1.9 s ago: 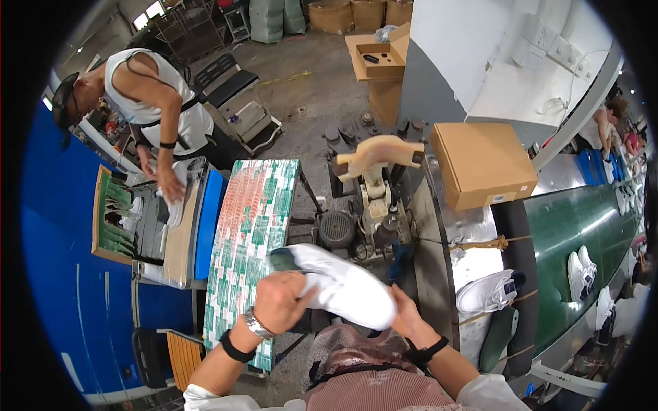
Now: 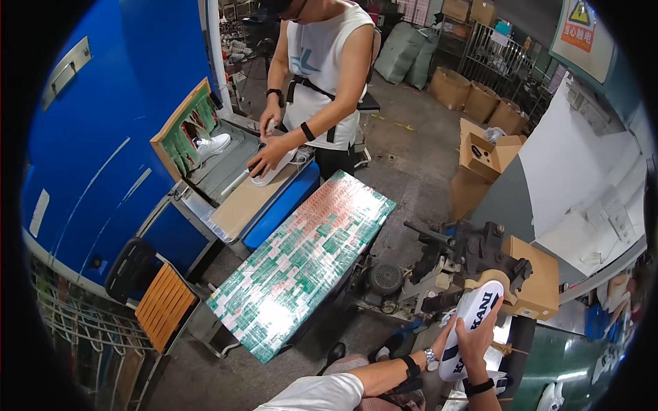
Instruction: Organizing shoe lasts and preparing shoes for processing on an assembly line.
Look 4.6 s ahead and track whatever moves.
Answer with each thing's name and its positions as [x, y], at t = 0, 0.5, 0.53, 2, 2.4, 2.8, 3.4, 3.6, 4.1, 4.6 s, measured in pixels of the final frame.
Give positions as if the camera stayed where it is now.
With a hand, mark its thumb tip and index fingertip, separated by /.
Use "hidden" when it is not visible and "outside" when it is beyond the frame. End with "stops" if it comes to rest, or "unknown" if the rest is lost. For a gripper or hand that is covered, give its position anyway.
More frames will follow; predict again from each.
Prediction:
white sneaker with navy collar: [471, 331] [408, 346] [403, 351] [442, 392] [455, 395] [459, 398] [449, 394] [452, 392] [456, 391] [458, 391]
white sneaker with navy collar: [491, 384] [491, 384] [491, 384] [491, 384] [491, 384] [495, 376] [453, 364] [456, 361] [454, 356] [451, 350]
green plastic shoe last: hidden [453, 295] [453, 295] outside outside outside outside outside outside outside
left hand: [454, 314]/[473, 324] [396, 335]/[408, 344] [389, 341]/[399, 344] [447, 403]/[454, 382] [457, 409]/[479, 381] [464, 404]/[486, 392] [456, 396]/[465, 384] [458, 393]/[468, 383] stops
right hand: [463, 323]/[505, 299] [472, 321]/[450, 315] [472, 314]/[448, 307] outside outside outside outside outside outside outside

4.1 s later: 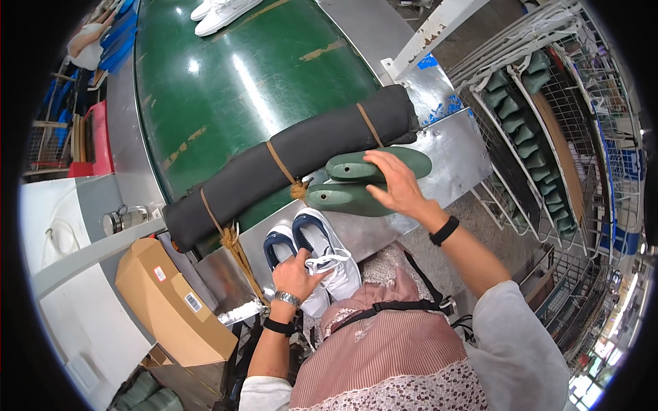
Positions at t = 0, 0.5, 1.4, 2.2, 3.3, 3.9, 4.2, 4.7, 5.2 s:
white sneaker with navy collar: [328, 253] [327, 253] [316, 248] [316, 248] [316, 248] [316, 248] [316, 248] [340, 243] [382, 371]
white sneaker with navy collar: [292, 267] [287, 266] [274, 255] [274, 255] [274, 255] [274, 255] [274, 255] [303, 258] [408, 354]
green plastic shoe last: [378, 165] [378, 165] [368, 213] [270, 365] [311, 310] [378, 232] [450, 129] hidden hidden
green plastic shoe last: [352, 199] [372, 197] [429, 216] [287, 379] [373, 310] [433, 186] [433, 186] [433, 186] [435, 203]
left hand: [331, 270]/[308, 259] [329, 269]/[306, 257] [350, 259]/[364, 229] [319, 394]/[294, 352] [332, 343]/[333, 300] [383, 244]/[387, 226] [400, 200]/[369, 191] [308, 234]/[306, 234] [393, 385]/[400, 383]
right hand: [370, 192]/[367, 162] [364, 207]/[369, 189] [431, 265]/[421, 257] [360, 387]/outside [409, 323]/[366, 270] [431, 234]/[418, 196] [479, 148]/[465, 130] [416, 53]/[417, 42] [352, 122]/[345, 112]

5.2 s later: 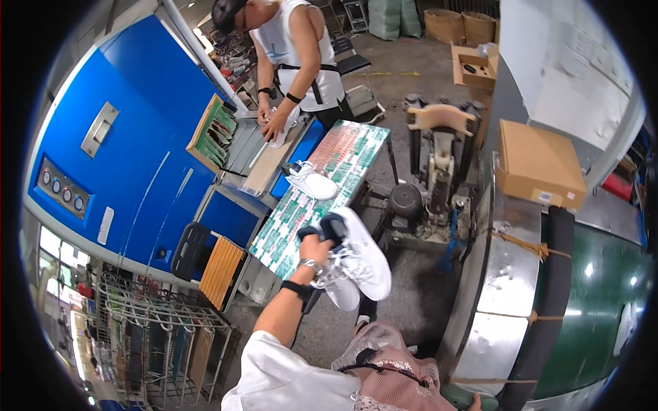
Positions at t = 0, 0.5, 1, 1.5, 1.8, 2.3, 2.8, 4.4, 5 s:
white sneaker with navy collar: [360, 252] [306, 229] [314, 225] stops
white sneaker with navy collar: [331, 275] [291, 248] [291, 241] stops
green plastic shoe last: [465, 398] [419, 344] [270, 200] [254, 199] [255, 194] [277, 192] [387, 335] hidden hidden
left hand: [331, 243]/[322, 247] [278, 219]/[274, 224] [322, 224]/[340, 223] [266, 212]/[291, 205] [263, 209]/[292, 202] [274, 203]/[313, 205] [391, 311]/[392, 328] [316, 331]/[313, 329] [294, 235]/[282, 220]
right hand: [521, 374]/[525, 372] [460, 361]/[466, 355] [317, 242]/[330, 216] [276, 237]/[266, 216] [281, 239]/[267, 221] [287, 250]/[280, 223] [378, 338]/[401, 335] outside [446, 363]/[456, 353]

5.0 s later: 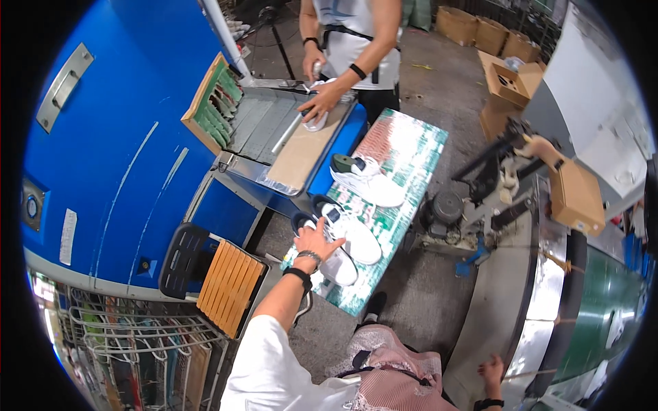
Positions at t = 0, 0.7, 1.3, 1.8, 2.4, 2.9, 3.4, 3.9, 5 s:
white sneaker with navy collar: [350, 230] [354, 240] [281, 175] [292, 164] [284, 164] [284, 164] [284, 164] [284, 164] hidden
white sneaker with navy collar: [329, 257] [330, 263] [253, 181] [267, 177] [261, 163] [261, 163] [261, 163] [261, 163] hidden
white sneaker with navy collar: [367, 181] [367, 181] [367, 181] [367, 181] [376, 192] [372, 220] [472, 276] [534, 305] [535, 235]
white sneaker with navy collar: [317, 108] [317, 108] [317, 108] [317, 108] [375, 145] [469, 250] [542, 334] stops
green plastic shoe last: [344, 163] [344, 163] [344, 163] [344, 163] [344, 165] [361, 184] [495, 239] [557, 268] hidden
green plastic shoe last: hidden [303, 88] [303, 88] [303, 88] [347, 126] [485, 230] [558, 322] [556, 317] [556, 317]
left hand: [343, 243]/[321, 222] [335, 237]/[330, 234] [265, 168]/[265, 162] [278, 156]/[277, 148] [375, 177]/[360, 168] [373, 211]/[369, 208] [482, 284]/[489, 282] [554, 307]/[557, 300] [505, 252]/[506, 248]
right hand: [485, 364]/[491, 354] [463, 340]/[465, 333] [454, 318]/[459, 308] [425, 273]/[427, 258] [376, 160]/[376, 137] [481, 263]/[501, 259] [543, 335]/[557, 337] [560, 291]/[544, 275] [536, 221]/[559, 200]

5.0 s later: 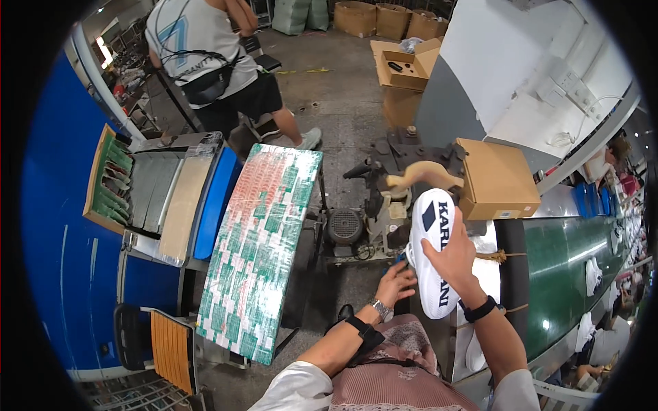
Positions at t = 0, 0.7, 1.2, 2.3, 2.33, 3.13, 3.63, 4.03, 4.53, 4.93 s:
white sneaker with navy collar: [435, 253] [428, 259] [375, 293] [466, 259] [468, 259] [509, 291] stops
green plastic shoe last: hidden hidden hidden [528, 384] [528, 384] [537, 407] [566, 357] [570, 345] [569, 358] [567, 364]
green plastic shoe last: hidden hidden [406, 229] [487, 392] stops
left hand: [405, 275]/[409, 267] [408, 259]/[428, 256] [355, 304]/[361, 296] [449, 262]/[459, 246] [451, 263]/[461, 248] [524, 381]/[511, 388] [555, 338]/[552, 359] [556, 325]/[557, 346] [560, 338]/[554, 360] [560, 343]/[550, 363]
right hand: [427, 244]/[457, 209] [419, 252]/[457, 228] [442, 266]/[420, 262] [481, 384]/[488, 390] [488, 386]/[494, 393] outside [537, 380]/[552, 376] [542, 371]/[558, 366] [541, 382]/[556, 379] [541, 385]/[554, 384]

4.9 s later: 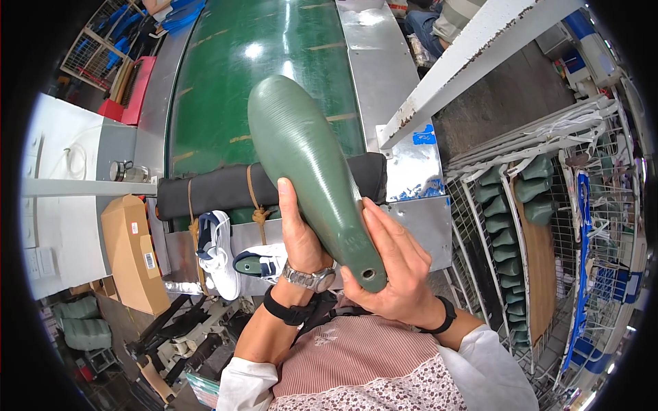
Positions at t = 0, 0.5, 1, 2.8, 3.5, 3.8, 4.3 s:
white sneaker with navy collar: [263, 263] [263, 263] [263, 263] [265, 300] [194, 329] [198, 336] [203, 324]
green plastic shoe last: [250, 265] [250, 265] [250, 265] [225, 304] hidden hidden hidden
left hand: [270, 183]/[329, 171] [274, 181]/[329, 173] [275, 185]/[331, 179] [234, 358]/[228, 359] [203, 342]/[203, 330] [214, 345]/[212, 326] [209, 356]/[200, 331]

